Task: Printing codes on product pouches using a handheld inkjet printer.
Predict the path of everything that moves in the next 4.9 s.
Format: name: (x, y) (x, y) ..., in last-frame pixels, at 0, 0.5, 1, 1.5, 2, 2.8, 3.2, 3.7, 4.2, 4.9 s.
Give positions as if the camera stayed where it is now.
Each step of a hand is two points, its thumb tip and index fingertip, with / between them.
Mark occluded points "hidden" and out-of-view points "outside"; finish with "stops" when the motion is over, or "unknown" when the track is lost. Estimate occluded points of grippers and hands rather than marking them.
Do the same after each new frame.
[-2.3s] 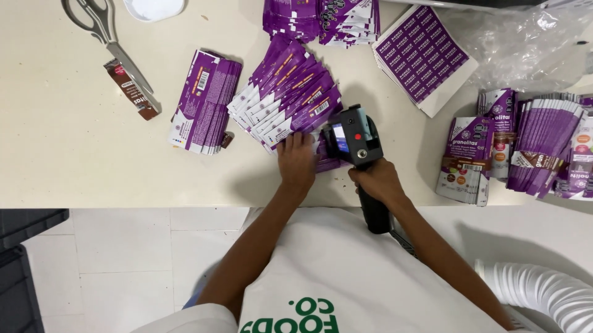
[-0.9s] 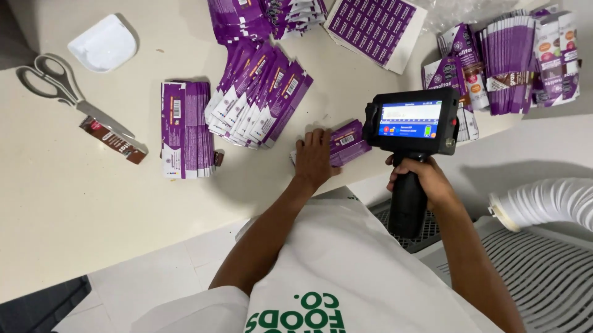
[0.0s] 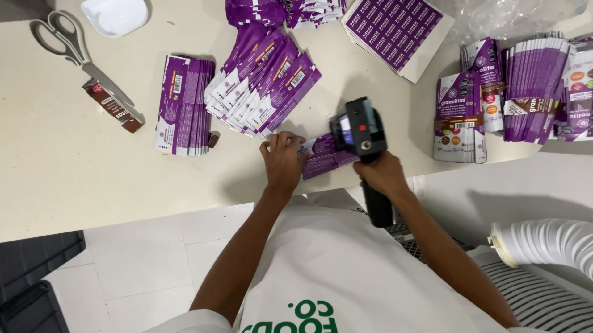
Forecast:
black handheld inkjet printer: (361, 134) (351, 142) (388, 133) (380, 133) (349, 146) (353, 143) (375, 139) (345, 140) (358, 140) (366, 138)
left hand: (307, 154)/(301, 142) (312, 156)/(302, 147) (277, 134)/(267, 123) (307, 150)/(302, 146) (314, 158)/(306, 148) (317, 158)/(307, 143) (312, 156)/(306, 149) (311, 154)/(306, 142) (318, 150)/(304, 142) (293, 138)/(288, 134)
right hand: (354, 169)/(360, 172) (346, 177)/(351, 182) (375, 167)/(378, 174) (369, 166)/(374, 172) (346, 180)/(351, 187) (350, 177)/(356, 184) (372, 172)/(375, 179) (342, 174)/(348, 178) (354, 175)/(359, 180) (361, 173)/(368, 180)

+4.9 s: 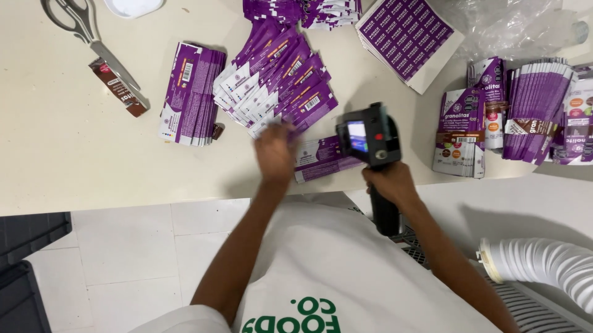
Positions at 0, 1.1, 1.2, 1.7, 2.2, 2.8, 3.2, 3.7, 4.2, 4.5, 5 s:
black handheld inkjet printer: (371, 142) (370, 146) (389, 144) (363, 144) (348, 151) (355, 147) (389, 138) (361, 146) (346, 148) (388, 136) (362, 142)
left hand: (298, 136)/(293, 132) (315, 164)/(308, 155) (309, 156)/(302, 146) (308, 157)/(304, 150) (311, 162)/(304, 152) (313, 149)/(309, 140) (296, 138)/(294, 134) (309, 160)/(306, 151) (312, 157)/(303, 142) (304, 147)/(301, 146) (308, 129)/(308, 123)
right hand: (363, 176)/(369, 185) (365, 177)/(370, 182) (376, 177)/(378, 185) (357, 175)/(362, 181) (347, 183)/(352, 188) (349, 179)/(355, 186) (376, 169)/(380, 177) (361, 177)/(367, 183) (344, 179)/(350, 184) (375, 168)/(380, 174) (353, 176)/(358, 183)

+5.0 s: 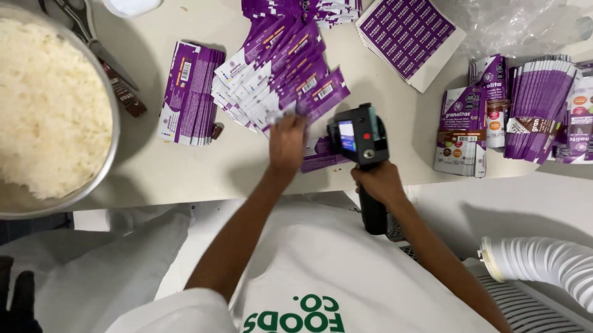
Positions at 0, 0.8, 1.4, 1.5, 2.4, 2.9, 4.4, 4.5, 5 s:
black handheld inkjet printer: (360, 142) (347, 139) (389, 104) (394, 94) (392, 81) stops
large bunch of purple pouches: (275, 77) (275, 77) (275, 77) (275, 77) (298, 121) (316, 118) (307, 128) (308, 132) (325, 137)
thin stack of purple pouches: (321, 154) (315, 152) (325, 136) (320, 116) hidden hidden hidden hidden hidden
left hand: (306, 129)/(306, 123) (310, 152)/(302, 137) (303, 148)/(301, 138) (295, 134)/(290, 124) (334, 116)/(276, 83) (317, 158)/(303, 85) (314, 146)/(309, 138) (309, 147)/(306, 153) (157, 96)/(150, 110)
right hand: (352, 177)/(357, 183) (348, 171)/(351, 176) (374, 140)/(380, 139) (373, 128)/(379, 126) (316, 126)/(332, 102) (318, 147)/(326, 98) (264, 137)/(300, 98) (274, 131)/(302, 108) (307, 132)/(320, 119)

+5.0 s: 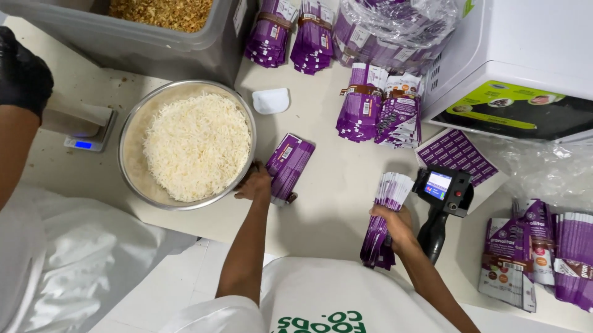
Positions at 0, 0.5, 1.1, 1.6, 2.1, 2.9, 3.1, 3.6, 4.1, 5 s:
black handheld inkjet printer: (442, 196) (442, 196) (442, 196) (442, 196) (442, 196) (442, 196) (442, 196) (443, 192) (456, 209) (433, 215)
large bunch of purple pouches: (385, 218) (383, 221) (373, 216) (366, 221) (353, 201) (313, 125) (321, 130) stops
thick stack of purple pouches: (288, 166) (288, 166) (288, 166) (288, 166) (288, 166) (282, 161) (283, 161) (371, 222) (378, 221) (373, 226)
brown wrapper band: hidden hidden (313, 146) (353, 200) (354, 182) (312, 109) (320, 117) stops
single purple pouch: hidden hidden hidden hidden hidden hidden hidden hidden (378, 216) (354, 206)
left hand: (259, 162)/(246, 171) (244, 207)/(238, 187) (312, 156)/(310, 164) (362, 209)/(361, 206) (364, 204)/(342, 176) (295, 165)/(276, 160) (292, 175)/(273, 168) (368, 237)/(373, 215) (357, 229)/(354, 211) (338, 212)/(334, 205)
right hand: (371, 211)/(381, 206) (366, 217)/(376, 208) (355, 215)/(365, 201) (348, 222)/(359, 206) (352, 191)/(355, 186) (308, 127)/(317, 119) (334, 144)/(335, 127) (424, 208)/(442, 212) (435, 229)/(438, 236) (416, 239)/(423, 247)

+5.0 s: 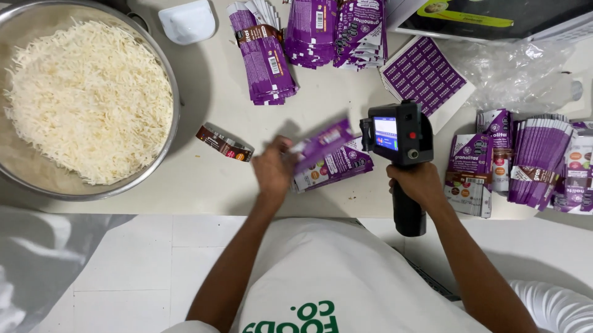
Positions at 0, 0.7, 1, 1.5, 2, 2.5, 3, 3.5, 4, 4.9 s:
black handheld inkjet printer: (399, 140) (430, 141) (410, 147) (361, 147) (351, 148) (404, 138) (364, 149) (346, 148) (399, 140) (397, 150)
thick stack of purple pouches: (334, 167) (334, 167) (331, 161) (325, 165) (324, 167) (331, 166) (326, 165) (321, 167) (328, 161) (325, 162)
single purple pouch: (313, 146) (272, 114) (272, 114) (272, 114) (272, 114) (272, 114) (272, 114) (272, 114) (272, 114) hidden
single purple pouch: (334, 165) (337, 146) (334, 160) (325, 161) (285, 118) (285, 118) (285, 118) (285, 118) (285, 118) hidden
left hand: (297, 154)/(291, 146) (322, 165)/(321, 160) (323, 177)/(322, 168) (313, 171)/(309, 163) (315, 167)/(313, 153) (301, 148)/(297, 145) (315, 170)/(311, 163) (314, 167)/(306, 152) (313, 161)/(297, 137) (282, 135)/(275, 121)
right hand: (383, 171)/(391, 178) (399, 172)/(405, 171) (389, 178)/(395, 183) (358, 179)/(366, 181) (349, 182)/(355, 183) (390, 171)/(393, 174) (360, 182)/(367, 185) (341, 182)/(348, 185) (381, 174)/(386, 178) (381, 181)/(386, 186)

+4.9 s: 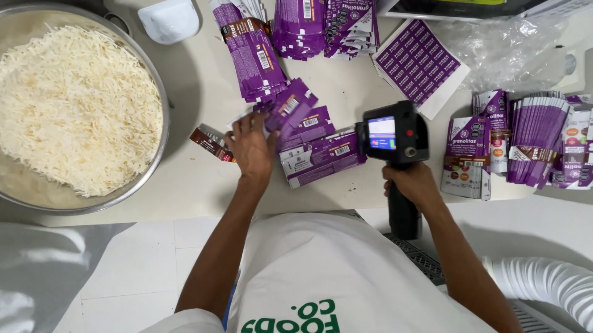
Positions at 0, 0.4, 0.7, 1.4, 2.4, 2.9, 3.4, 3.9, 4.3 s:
black handheld inkjet printer: (394, 140) (342, 145) (389, 131) (388, 135) (416, 140) (341, 144) (401, 134) (418, 137) (420, 138)
left hand: (276, 132)/(268, 119) (307, 167)/(301, 155) (282, 144)/(278, 138) (303, 157)/(295, 149) (322, 178)/(318, 169) (304, 162)/(300, 152) (315, 147)/(308, 127) (319, 123)/(309, 126) (327, 154)/(331, 134)
right hand: (380, 173)/(385, 178) (343, 179)/(350, 181) (377, 168)/(382, 170) (375, 169)/(381, 172) (388, 174)/(402, 175) (339, 178)/(345, 181) (376, 167)/(385, 173) (394, 170)/(399, 171) (389, 174)/(401, 168)

